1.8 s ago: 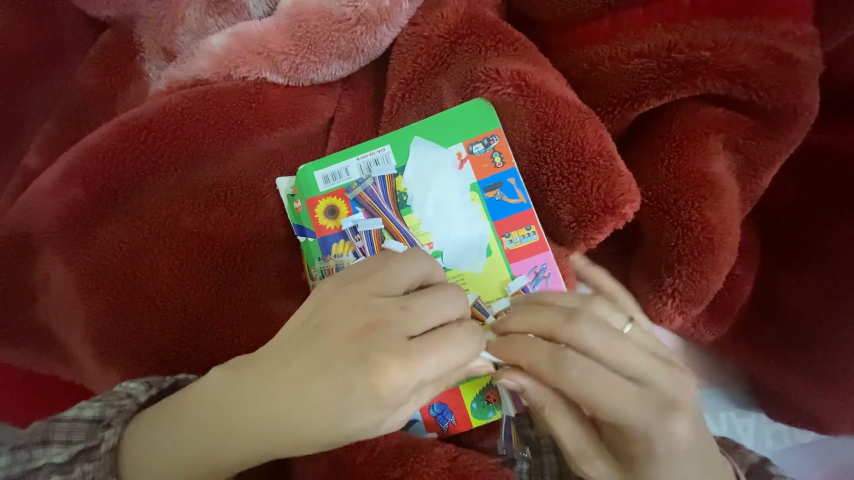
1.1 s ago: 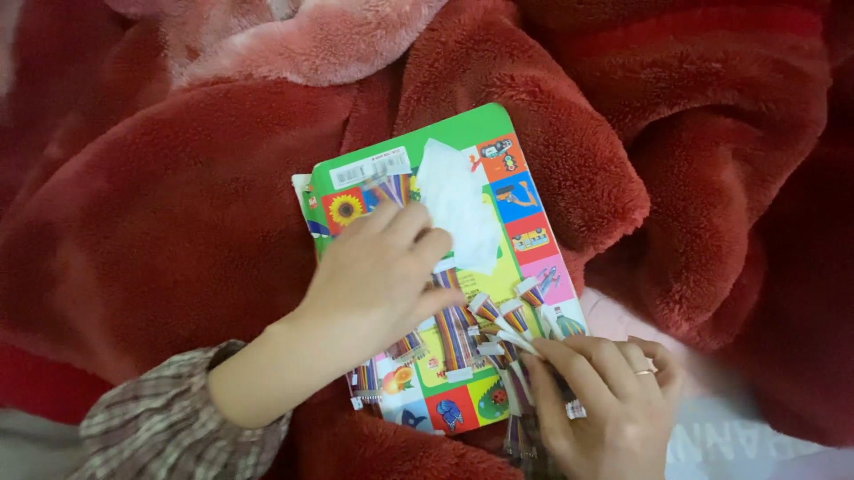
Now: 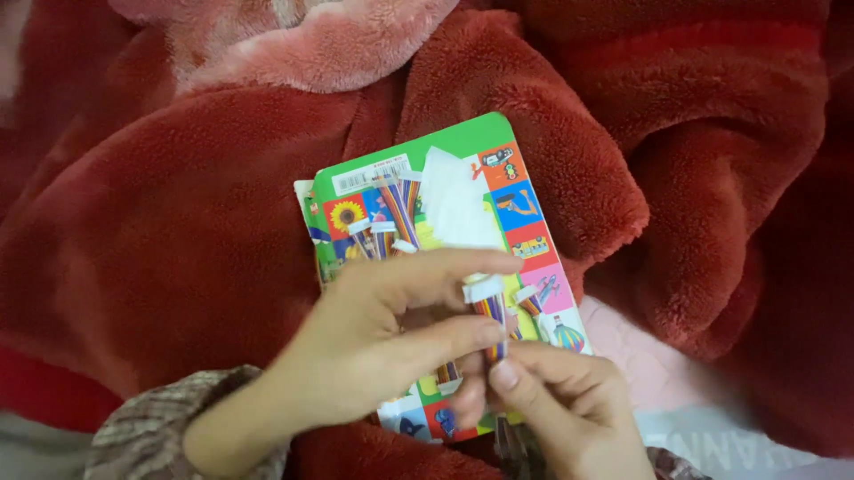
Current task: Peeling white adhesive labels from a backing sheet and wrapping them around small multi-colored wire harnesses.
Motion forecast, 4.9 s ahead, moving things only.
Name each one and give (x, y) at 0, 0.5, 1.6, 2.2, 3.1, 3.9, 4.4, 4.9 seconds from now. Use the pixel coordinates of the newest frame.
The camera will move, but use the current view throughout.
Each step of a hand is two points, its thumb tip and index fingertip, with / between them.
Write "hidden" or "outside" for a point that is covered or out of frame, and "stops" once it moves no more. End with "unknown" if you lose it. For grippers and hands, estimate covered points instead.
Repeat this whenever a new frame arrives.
multi-colored wire harness: (491, 324) (482, 390) (615, 214) (604, 214) (600, 217) (542, 225) (544, 225) (564, 249)
white adhesive label: hidden hidden hidden hidden hidden (483, 254) (485, 248) (494, 275)
left hand: (480, 345)/(524, 275) (490, 440)/(503, 418) (460, 238)/(456, 237) (467, 234)/(467, 229) (463, 233)/(459, 231) (479, 253)/(475, 225) (475, 284)/(473, 281) (477, 286)/(470, 255)
right hand: (504, 374)/(470, 375) (500, 445)/(494, 469) (621, 236)/(593, 232) (605, 235)/(578, 228) (599, 237)/(575, 229) (548, 242)/(524, 237) (550, 242)/(528, 237) (572, 275)/(540, 281)

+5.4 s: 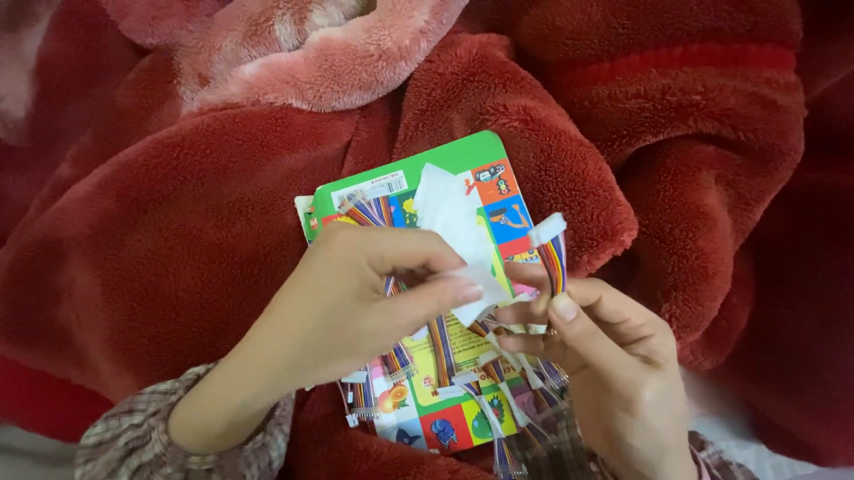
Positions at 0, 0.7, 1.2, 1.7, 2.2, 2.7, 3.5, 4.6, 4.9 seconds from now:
multi-colored wire harness: (556, 275) (507, 297) (491, 306) (468, 348) (498, 353) (485, 371) (487, 362) (520, 366) (494, 363)
white adhesive label: (475, 293) (499, 328) (495, 322) (477, 323) (494, 351) (487, 372) (486, 361) (517, 367) (493, 364)
left hand: (457, 297)/(456, 305) (515, 325)/(486, 333) (506, 273)/(511, 277) (454, 385)/(476, 365) (480, 377)/(449, 371) (477, 403)/(457, 383) (480, 375)/(470, 365) (479, 363)/(504, 353) (485, 379)/(490, 327)
right hand: (569, 308)/(534, 302) (525, 353)/(503, 317) (520, 359)/(521, 347) (516, 389)/(497, 364) (504, 380)/(523, 379) (512, 389)/(500, 371) (518, 384)/(512, 371) (524, 393)/(524, 361) (514, 400)/(516, 379)

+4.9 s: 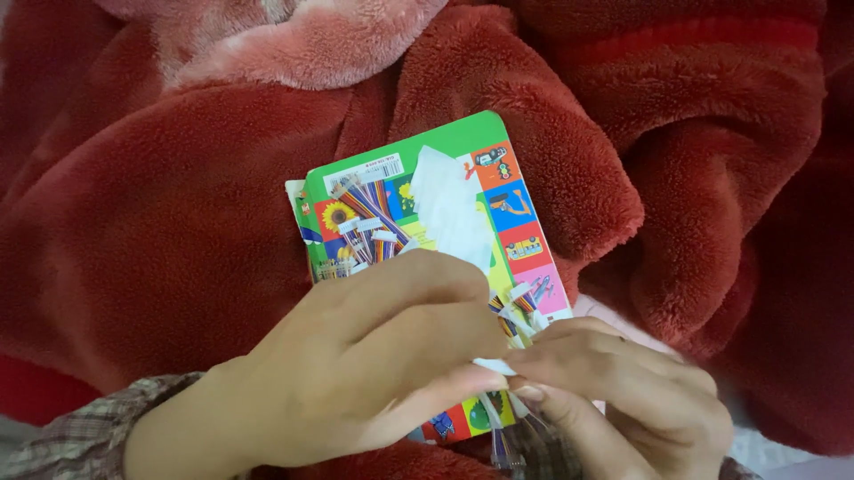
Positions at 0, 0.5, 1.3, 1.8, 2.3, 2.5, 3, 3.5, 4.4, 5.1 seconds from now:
multi-colored wire harness: (496, 365) (492, 369) (514, 377) (554, 330) (528, 332) (524, 338) (529, 356) stops
multi-colored wire harness: (441, 362) (441, 362) (441, 362) (441, 362) (437, 335) (449, 338) (492, 347) (480, 359) (582, 220) (570, 225)
white adhesive label: (495, 365) (502, 370) (514, 377) (556, 333) (528, 332) (524, 340) hidden hidden (529, 356) (529, 356)
left hand: (487, 383)/(494, 330) (482, 370)/(499, 334) (478, 378)/(484, 320) (441, 347)/(431, 337) (435, 366)/(437, 356) (442, 369)/(452, 350) (447, 328)/(455, 318) (472, 389)/(506, 333) (415, 186)/(414, 182) (423, 179)/(413, 175)
right hand: (516, 401)/(519, 380) (503, 390)/(486, 365) (520, 409)/(534, 383) (558, 364)/(562, 349) (531, 354)/(541, 343) (546, 352)/(535, 342) (510, 359)/(456, 369) (494, 387)/(464, 427) (590, 239)/(554, 237) (575, 248)/(544, 243)

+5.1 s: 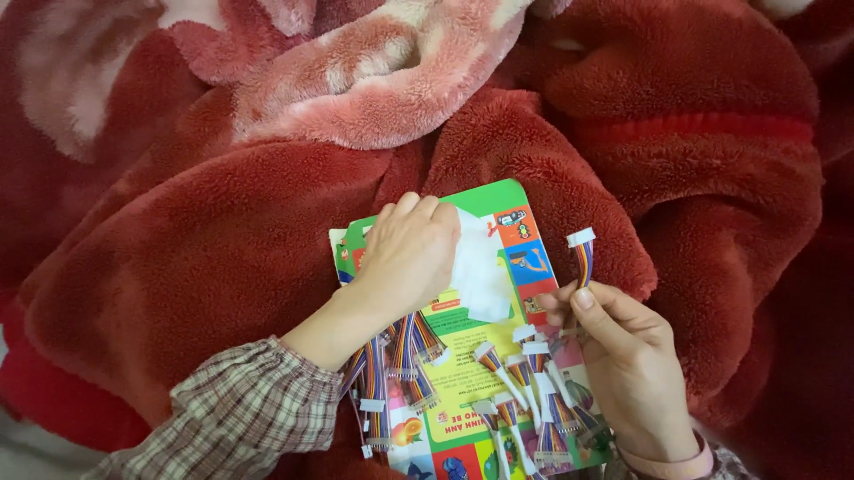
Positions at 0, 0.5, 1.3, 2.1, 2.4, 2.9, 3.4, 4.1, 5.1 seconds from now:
multi-colored wire harness: (583, 277) (585, 279) (579, 278) (569, 281) (570, 279) (569, 280) (596, 275) (558, 342) (578, 330)
white adhesive label: hidden hidden hidden hidden (477, 260) (475, 270) (486, 292) (511, 302) (529, 294)
left hand: (454, 231)/(445, 226) (448, 232)/(446, 233) (444, 241)/(442, 243) (454, 254)/(455, 239) (461, 252)/(457, 225) (455, 260)/(453, 267) (458, 288)/(461, 275) (484, 310)/(485, 287) (492, 343)/(499, 335)
right hand: (588, 299)/(560, 292) (589, 301)/(562, 291) (582, 300)/(557, 291) (573, 300)/(548, 296) (574, 300)/(550, 293) (573, 301)/(545, 297) (592, 297)/(572, 286) (518, 358)/(519, 348) (539, 336)/(531, 339)

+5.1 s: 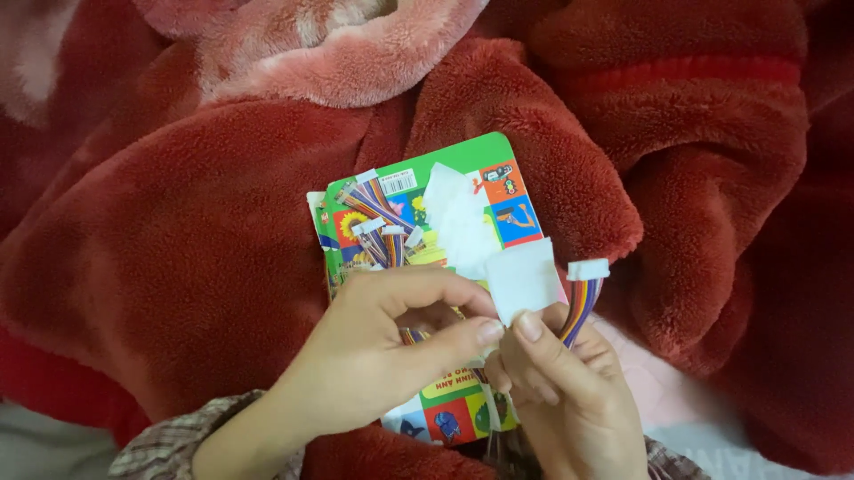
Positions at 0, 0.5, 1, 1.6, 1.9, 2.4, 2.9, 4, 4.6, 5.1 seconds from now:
multi-colored wire harness: (576, 317) (570, 325) (550, 312) (531, 421) (537, 416) (595, 318) (593, 288) (764, 319) (728, 319) (697, 328)
white adhesive label: (523, 280) (512, 282) (485, 288) (499, 305) (497, 304) (512, 312) (517, 324) (649, 301) (620, 322) (597, 328)
small white backing paper: hidden hidden hidden hidden hidden hidden (503, 326) (383, 311) (375, 268) (398, 188)
left hand: (482, 339)/(490, 330) (474, 338)/(478, 330) (465, 334)/(470, 328) (491, 352)/(498, 344) (490, 357)/(495, 351) (482, 361)/(486, 353) (490, 345)/(473, 348) (352, 347)/(347, 346) (356, 299)/(343, 301) (389, 199)/(376, 203)
right hand: (534, 324)/(525, 328) (522, 329)/(518, 342) (520, 321)/(498, 347) (521, 348)/(528, 332) (512, 362)/(522, 342) (541, 337)/(523, 332) (549, 322)/(523, 311) (711, 315)/(699, 304) (677, 345)/(658, 338) (650, 344)/(624, 340)

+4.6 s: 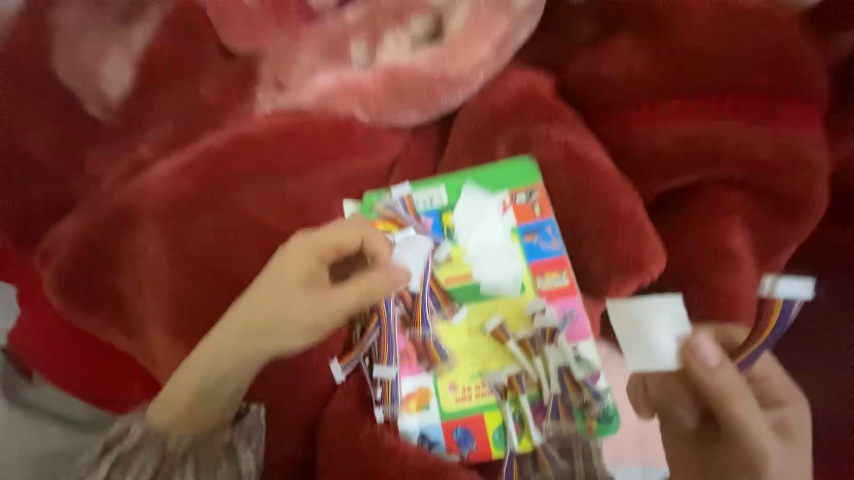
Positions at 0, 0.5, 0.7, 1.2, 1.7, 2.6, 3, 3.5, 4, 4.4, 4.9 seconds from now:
multi-colored wire harness: (766, 333) (732, 342) (727, 338) (695, 309) (630, 296) (636, 307) (614, 319) (596, 300) (578, 296) (573, 291) (561, 347)
white adhesive label: (650, 332) (626, 338) (625, 334) (605, 330) (590, 304) (548, 265) (553, 278) (561, 324) (559, 321) (558, 308) (562, 317)
small white backing paper: (412, 256) (437, 185) (434, 180) (451, 170) (464, 166) stops
left hand: (392, 285)/(380, 286) (427, 196)/(414, 199) (421, 188)/(404, 190) (450, 167)/(426, 106) (562, 301)/(590, 290) (526, 302)/(528, 275) (545, 300)/(535, 269) (533, 333)/(539, 327) (569, 320)/(555, 329) (580, 330)/(560, 326) (523, 320)/(541, 383)
right hand: (710, 357)/(690, 349) (681, 356)/(654, 350) (681, 350)/(654, 346) (658, 336)/(631, 325) (629, 322)/(598, 279) (643, 320)/(606, 310) (628, 334)/(600, 338) (605, 324)/(577, 301) (574, 347)/(559, 308) (584, 343)/(571, 325) (574, 380)/(589, 365)

